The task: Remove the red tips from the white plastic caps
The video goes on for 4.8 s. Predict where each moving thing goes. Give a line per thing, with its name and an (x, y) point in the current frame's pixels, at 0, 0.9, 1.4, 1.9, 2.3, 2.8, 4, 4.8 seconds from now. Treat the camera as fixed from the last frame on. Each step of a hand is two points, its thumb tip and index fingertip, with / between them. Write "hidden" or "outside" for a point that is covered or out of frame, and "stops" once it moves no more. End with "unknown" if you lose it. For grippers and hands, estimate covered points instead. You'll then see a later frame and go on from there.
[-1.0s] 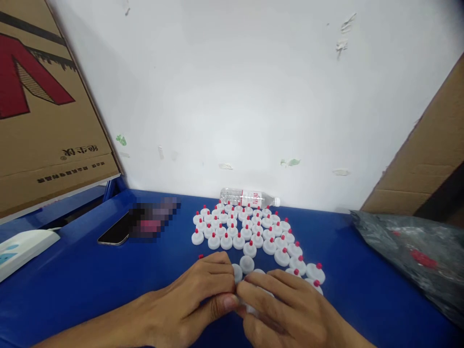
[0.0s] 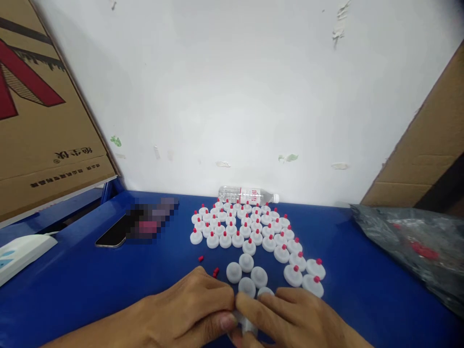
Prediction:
white plastic cap: (245, 323) (280, 252) (265, 256) stops
white plastic cap: (293, 276) (293, 276) (293, 276) (293, 276) (293, 276) (291, 276) (248, 316) (244, 323)
small red tip: (297, 269) hidden hidden hidden hidden hidden (238, 321) (228, 313)
left hand: (234, 319)/(224, 334) (216, 271)/(213, 276) (213, 268)/(215, 270) (213, 293)/(205, 294) (222, 288)/(212, 296) (218, 272)/(209, 285) (237, 325)/(229, 309) (238, 319)/(223, 321)
right hand: (245, 318)/(245, 331) (262, 263)/(265, 262) (262, 265)/(268, 270) (260, 269)/(265, 274) (279, 240)/(275, 241) (284, 266)/(291, 269) (236, 309)/(242, 307) (223, 340)/(239, 310)

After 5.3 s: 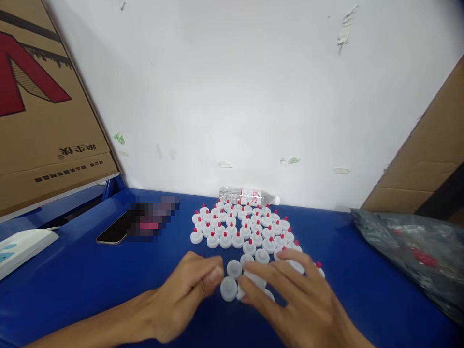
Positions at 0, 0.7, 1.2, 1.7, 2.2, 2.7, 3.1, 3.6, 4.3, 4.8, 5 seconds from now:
white plastic cap: (254, 280) (275, 262) (273, 272) stops
white plastic cap: (281, 252) (281, 252) (281, 252) (280, 257) (273, 241) (245, 294) (241, 310) (244, 291) (283, 247) (280, 256) (280, 259)
small red tip: (283, 247) hidden hidden hidden hidden (228, 306) hidden hidden hidden hidden hidden
left hand: (222, 269)/(206, 296) (215, 253)/(217, 260) (214, 261)/(216, 265) (213, 268)/(217, 271) (216, 260)/(216, 270) (238, 319)/(223, 307) (220, 305)/(220, 310) (226, 290)/(202, 315) (215, 270)/(213, 283) (214, 255)/(219, 266) (215, 258)/(223, 261)
right hand: (252, 286)/(242, 281) (273, 252)/(270, 258) (279, 247)/(281, 257) (288, 249)/(287, 253) (281, 243)/(279, 242) (249, 296)/(235, 296) (233, 313)/(227, 295) (250, 303)/(232, 301) (280, 245)/(277, 245) (283, 249)/(285, 256) (284, 247)/(283, 249)

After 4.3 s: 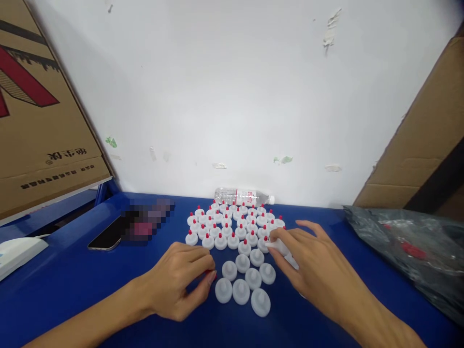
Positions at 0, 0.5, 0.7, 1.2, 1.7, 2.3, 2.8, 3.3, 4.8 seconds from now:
white plastic cap: (276, 246) (275, 256) stops
white plastic cap: (291, 261) (291, 261) (291, 261) (291, 261) (290, 262) (285, 248) (283, 245) (267, 256) (286, 244)
small red tip: hidden hidden hidden hidden (294, 259) (289, 246) (285, 243) (258, 261) hidden
left hand: (209, 273)/(207, 286) (208, 258)/(213, 268) (209, 261)/(218, 263) (210, 266)/(219, 265) (211, 271)/(219, 273) (211, 271)/(218, 275) (211, 271)/(214, 276) (211, 263)/(214, 269) (212, 259)/(215, 268)
right hand: (274, 245)/(270, 245) (278, 249)/(279, 256) (278, 247)/(278, 249) (288, 253)/(294, 265) (290, 261)/(293, 262) (285, 249)/(284, 247) (284, 245)/(279, 237) (269, 258)/(257, 246) (287, 244)/(274, 239)

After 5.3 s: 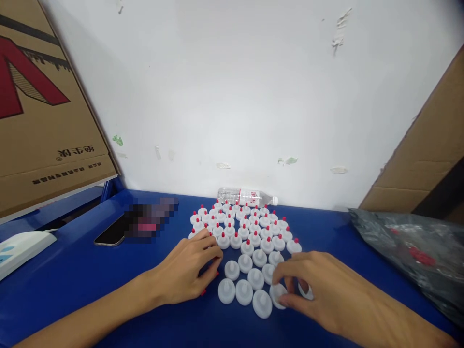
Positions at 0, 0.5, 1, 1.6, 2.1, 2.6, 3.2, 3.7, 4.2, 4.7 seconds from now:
white plastic cap: (307, 289) (308, 291) (290, 267) (245, 292) (243, 295) (296, 224) (295, 236) (286, 276) stops
white plastic cap: (315, 270) (315, 270) (315, 270) (315, 270) (315, 270) (315, 270) (315, 270) (316, 270) (316, 270) (306, 244)
small red tip: hidden (312, 283) (293, 264) (229, 285) hidden hidden hidden hidden hidden hidden
small red tip: hidden hidden hidden (320, 262) (320, 262) (320, 262) hidden hidden (320, 264) (316, 243)
left hand: (215, 261)/(219, 268) (211, 265)/(224, 264) (210, 256)/(221, 263) (231, 293)/(237, 274) (221, 291)/(219, 307) (212, 254)/(208, 269) (217, 254)/(227, 253) (214, 265)/(236, 255) (214, 269)/(235, 260) (214, 260)/(232, 258)
right hand: (284, 293)/(274, 291) (316, 300)/(298, 272) (294, 271)/(289, 262) (244, 301)/(238, 282) (247, 296)/(233, 288) (307, 239)/(282, 225) (296, 230)/(297, 232) (286, 265)/(292, 270) (312, 267)/(316, 266) (302, 241)/(314, 243)

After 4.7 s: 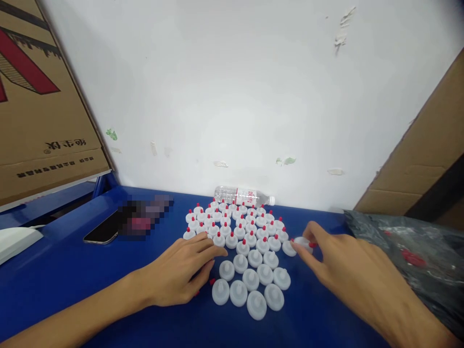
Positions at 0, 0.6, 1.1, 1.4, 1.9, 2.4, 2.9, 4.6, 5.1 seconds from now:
white plastic cap: (302, 246) (246, 302) (236, 325) (287, 247) (292, 267) stops
white plastic cap: (289, 248) (289, 248) (289, 248) (289, 248) (289, 248) (290, 248) (290, 247) (237, 296) (231, 308)
small red tip: (312, 245) (228, 296) hidden hidden hidden hidden hidden hidden hidden
left hand: (209, 261)/(227, 258) (222, 302)/(229, 290) (209, 308)/(202, 325) (200, 244)/(200, 259) (209, 255)/(219, 263) (210, 263)/(222, 265) (208, 269)/(220, 270) (208, 283)/(222, 285) (214, 309)/(216, 310)
right hand: (298, 242)/(311, 244) (232, 322)/(242, 290) (238, 319)/(250, 327) (287, 245)/(281, 242) (297, 257)/(297, 263) (285, 254)/(285, 251) (286, 252)/(285, 247) (239, 301)/(225, 315) (236, 313)/(226, 330)

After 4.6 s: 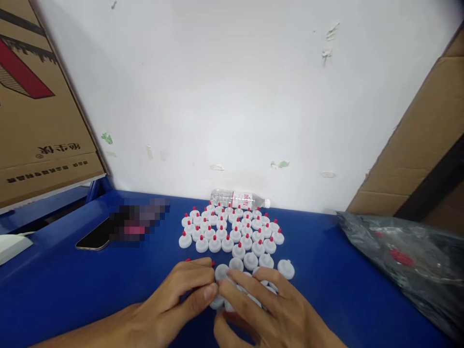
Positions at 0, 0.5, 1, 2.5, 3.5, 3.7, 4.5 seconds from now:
white plastic cap: (231, 299) (225, 311) (281, 238) (281, 251) (280, 251) hidden hidden
white plastic cap: (278, 238) (278, 238) (278, 238) (278, 238) (278, 238) (260, 261) (286, 266)
left hand: (203, 287)/(217, 289) (209, 313)/(211, 314) (199, 242)/(192, 260) (207, 262)/(220, 263) (205, 261)/(219, 265) (204, 265)/(218, 268) (198, 263)/(193, 286)
right hand: (233, 304)/(219, 319) (230, 316)/(220, 334) (281, 244)/(269, 235) (281, 238)/(288, 254) (273, 238)/(275, 232) (259, 261)/(252, 255) (270, 267)/(252, 266)

